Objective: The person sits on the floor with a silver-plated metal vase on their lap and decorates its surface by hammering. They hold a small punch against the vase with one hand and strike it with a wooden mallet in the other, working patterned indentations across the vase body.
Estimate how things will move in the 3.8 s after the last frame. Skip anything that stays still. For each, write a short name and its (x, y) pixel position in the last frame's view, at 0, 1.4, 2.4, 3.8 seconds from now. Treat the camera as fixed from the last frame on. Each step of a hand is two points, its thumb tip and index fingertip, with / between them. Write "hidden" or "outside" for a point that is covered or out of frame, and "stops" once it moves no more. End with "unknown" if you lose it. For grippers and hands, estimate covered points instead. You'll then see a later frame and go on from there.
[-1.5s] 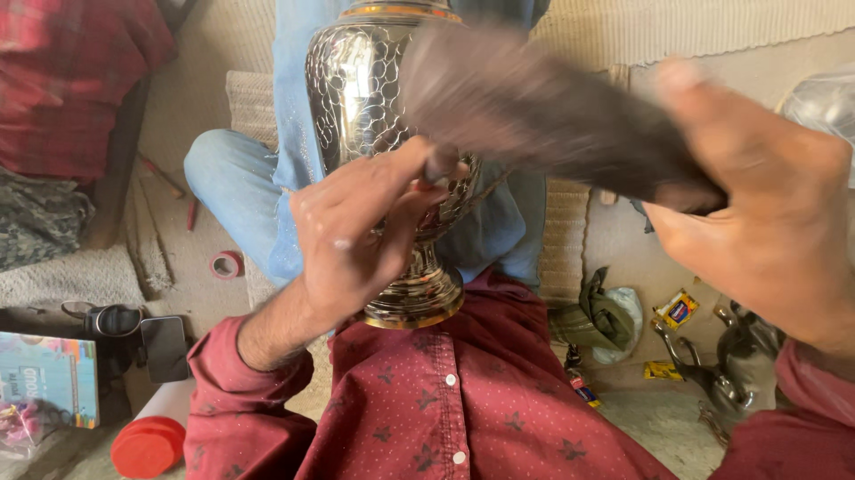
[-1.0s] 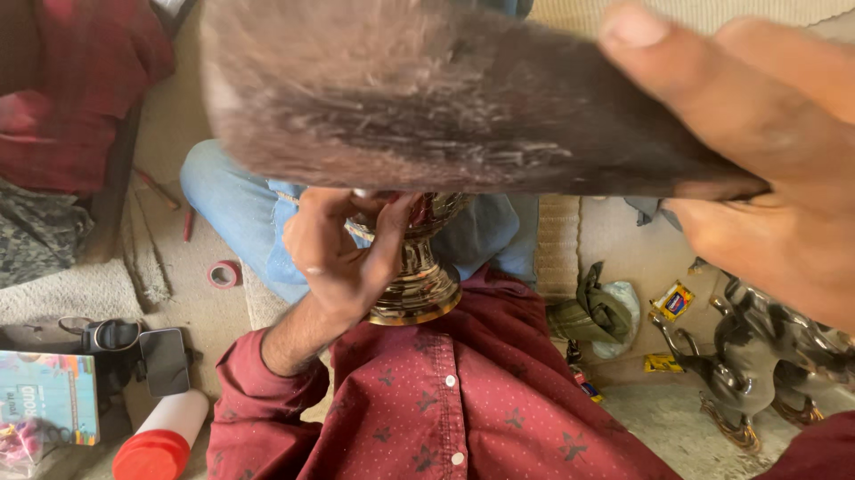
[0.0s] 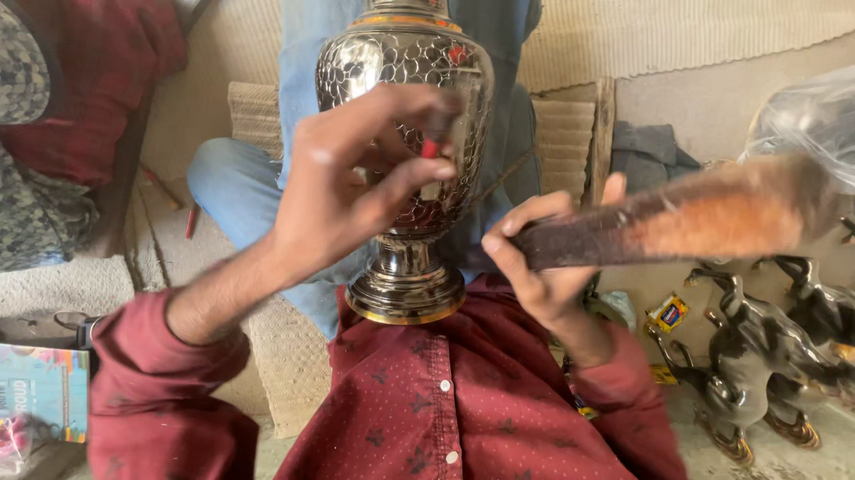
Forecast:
wooden mallet: (668, 224) (557, 284) (586, 249) (611, 118)
red-banded metal punch: (434, 137) (485, 244) (497, 213) (443, 147)
left hand: (439, 170)/(443, 104) (461, 247)/(528, 256) (469, 224)/(542, 217) (437, 159)/(449, 106)
right hand: (495, 232)/(623, 168) (541, 284)/(579, 292) (560, 255)/(600, 238) (655, 172)/(684, 108)

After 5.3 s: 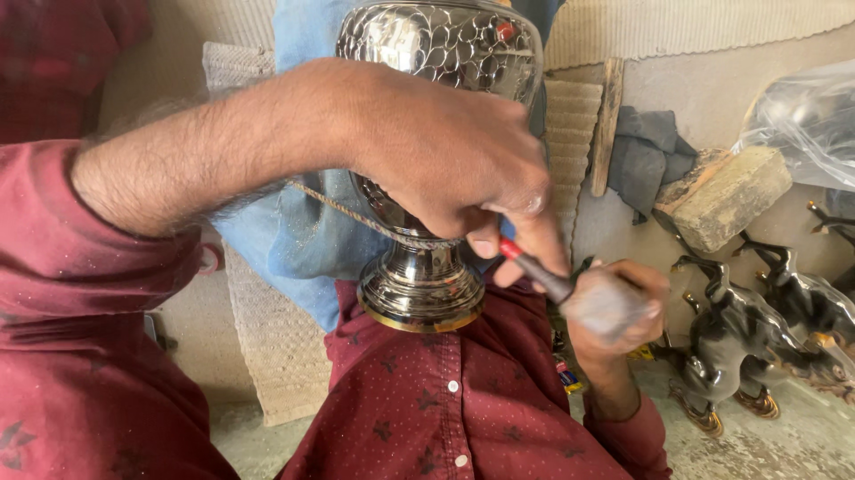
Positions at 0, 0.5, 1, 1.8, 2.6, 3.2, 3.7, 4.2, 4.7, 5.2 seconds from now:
wooden mallet: (608, 304) (660, 306) (698, 322) (770, 257) (695, 226) outside outside outside outside outside
red-banded metal punch: (525, 263) (548, 242) (483, 89) (508, 184) (497, 204) (466, 132) (326, 28) (296, 3) (488, 40) (502, 178)
silver-plated patterned vase: (433, 160) (436, 155) (423, 175) (395, 176) (390, 155) (370, 142) (320, 82) (342, 77) (353, 72) (371, 124)
left hand: (505, 249)/(584, 286) (508, 239)/(593, 260) (472, 150)/(501, 52) (477, 225)/(570, 162) (465, 229)/(569, 182) (459, 162)/(492, 79) (350, 67)/outside (351, 54)/outside (477, 110)/outside (469, 216)/(576, 147)
right hand: (599, 267)/(618, 273) (624, 261)/(649, 264) (516, 251)/(558, 235) (615, 281)/(745, 258) (663, 258)/(733, 276) (715, 208)/outside (795, 7)/outside outside outside (710, 246)/outside

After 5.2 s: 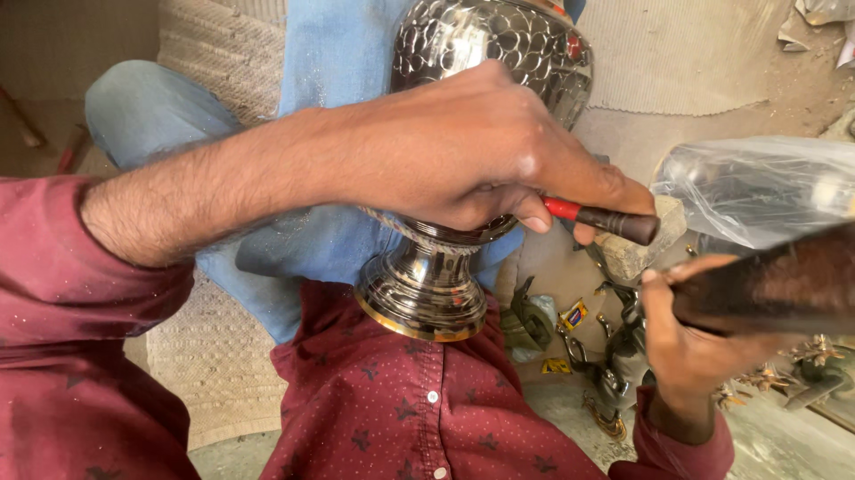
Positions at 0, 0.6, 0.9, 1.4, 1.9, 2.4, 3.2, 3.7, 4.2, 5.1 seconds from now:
wooden mallet: (775, 287) (688, 326) (776, 281) (705, 78) outside outside (795, 159) (706, 233) (807, 181) (617, 59)
red-banded metal punch: (588, 215) (560, 262) (582, 223) (512, 116) (426, 59) (445, 39) (582, 155) (560, 227) (557, 165) (438, 135)
silver-plated patterned vase: (472, 149) (465, 157) (474, 145) (469, 123) (488, 73) (493, 81) (472, 128) (463, 147) (462, 135) (488, 143)
left hand: (545, 240)/(661, 202) (520, 259)/(631, 283) (521, 218)/(643, 197) (508, 137)/(529, 52) (470, 85)/outside (494, 75)/outside (544, 179)/(633, 122) (530, 244)/(620, 217) (522, 181)/(595, 134) (462, 146)/(438, 84)
right hand: (656, 280)/(794, 271) (636, 284)/(715, 297) (685, 259)/(800, 250) (764, 163)/(797, 84) (695, 92)/(686, 33) (773, 131)/(781, 98) (722, 237)/(790, 194) (688, 251)/(775, 254) (736, 220)/(755, 220) (749, 162)/(753, 161)

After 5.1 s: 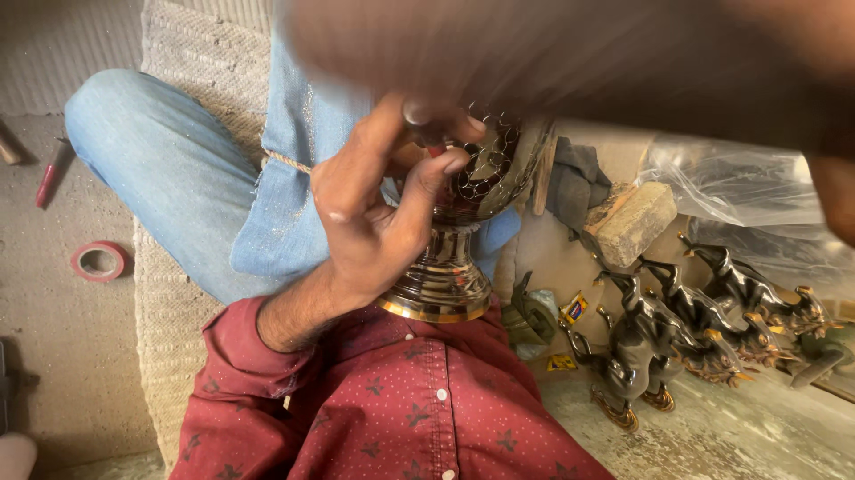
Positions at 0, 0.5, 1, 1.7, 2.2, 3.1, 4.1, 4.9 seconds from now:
wooden mallet: (588, 60) (565, 69) (650, 119) (725, 303) (699, 184) (592, 104) (717, 250) (714, 290)
red-banded metal punch: (427, 136) (407, 126) (487, 163) (528, 249) (512, 185) (416, 163) (529, 238) (525, 244)
silver-plated patterned vase: (474, 140) (476, 144) (458, 129) (450, 143) (451, 151) (463, 154) (455, 146) (452, 146)
left hand: (450, 145)/(425, 89) (450, 148)/(398, 92) (508, 175)/(522, 119) (495, 261)/(570, 241) (478, 198)/(507, 165) (450, 174)/(406, 130) (501, 248)/(563, 223) (480, 239)/(541, 228)
right hand: (717, 147)/(721, 145) (724, 156)/(728, 157) (730, 188)/(734, 193) (662, 249)/(665, 256) (678, 216)/(681, 219) (715, 170)/(719, 168) (666, 248)/(723, 245) (658, 249)/(703, 245)

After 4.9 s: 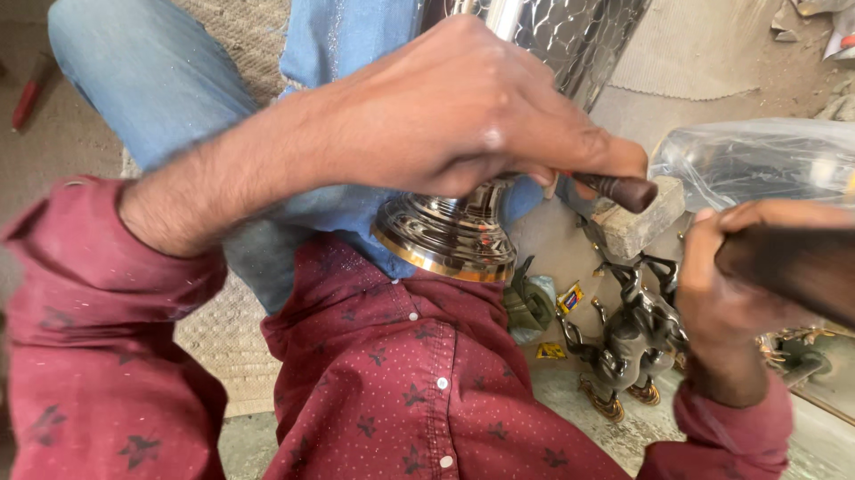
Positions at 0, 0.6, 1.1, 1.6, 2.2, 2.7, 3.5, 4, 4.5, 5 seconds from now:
wooden mallet: (795, 271) (693, 68) (644, 67) (721, 171) (779, 249) (555, 240) (512, 250) (512, 250) (512, 250) (628, 194)
red-banded metal punch: (604, 184) (479, 95) (468, 112) (555, 120) (591, 189) (275, 42) (278, 102) (273, 120) (347, 111) (473, 73)
silver-plated patterned vase: (508, 69) (510, 86) (503, 134) (516, 63) (517, 62) (519, 54) (519, 54) (519, 54) (519, 54) (513, 62)
left hand: (540, 178)/(633, 160) (490, 117)/(485, 90) (491, 119)/(449, 65) (541, 145)/(576, 96) (517, 174)/(613, 157) (324, 66)/(274, 14) (328, 104)/(232, 79) (324, 107)/(242, 95) (380, 119)/(342, 78) (495, 110)/(478, 24)
right hand: (715, 226)/(780, 220) (648, 63)/(648, 4) (698, 68)/outside (767, 173)/(806, 138) (730, 229)/(737, 215) (539, 227)/(553, 212) (724, 302)/(758, 293) (718, 314)/(747, 303) (553, 247)/(533, 217) (598, 219)/(610, 188)

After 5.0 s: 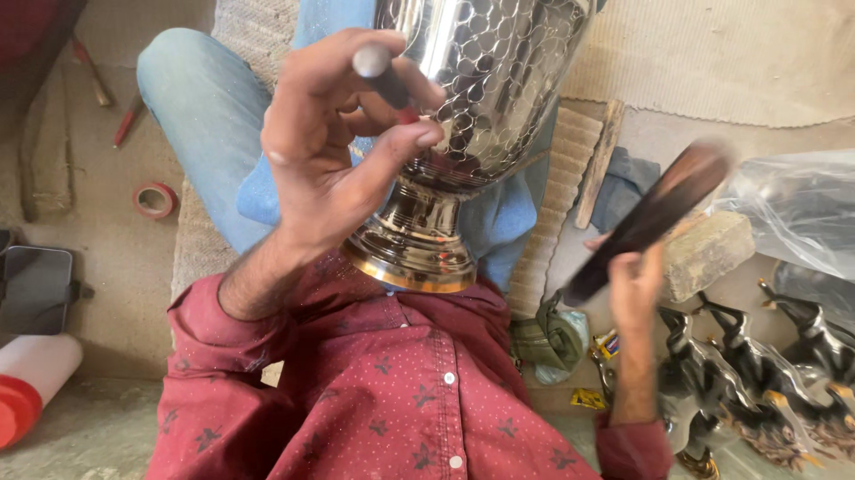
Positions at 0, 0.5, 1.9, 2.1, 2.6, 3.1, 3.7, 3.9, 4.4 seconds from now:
wooden mallet: (648, 223) (797, 112) outside (612, 85) (715, 163) (694, 316) (724, 229) (650, 152) (533, 149)
red-banded metal punch: (393, 91) (432, 106) (406, 110) (436, 129) (516, 154) (527, 233) (468, 144) (451, 143) hidden
silver-plated patterned vase: (465, 83) (470, 82) (471, 74) (464, 136) (469, 84) (468, 86) (472, 101) (470, 101) (482, 31)
left hand: (427, 125)/(383, 47) (445, 129)/(429, 64) (446, 132)/(389, 73) (457, 132)/(426, 88) (492, 178)/(528, 125) (486, 229)/(572, 230) (480, 163)/(496, 109) (460, 158)/(456, 107) (428, 175)/(401, 137)
right hand: (612, 248)/(631, 216) (707, 214)/(764, 164) (783, 151)/(706, 54) (799, 153)/(735, 68) (737, 258)/(807, 187) (649, 267)/(686, 279) (663, 250)/(772, 252) (704, 222)/(770, 197) (707, 224)/(632, 172)

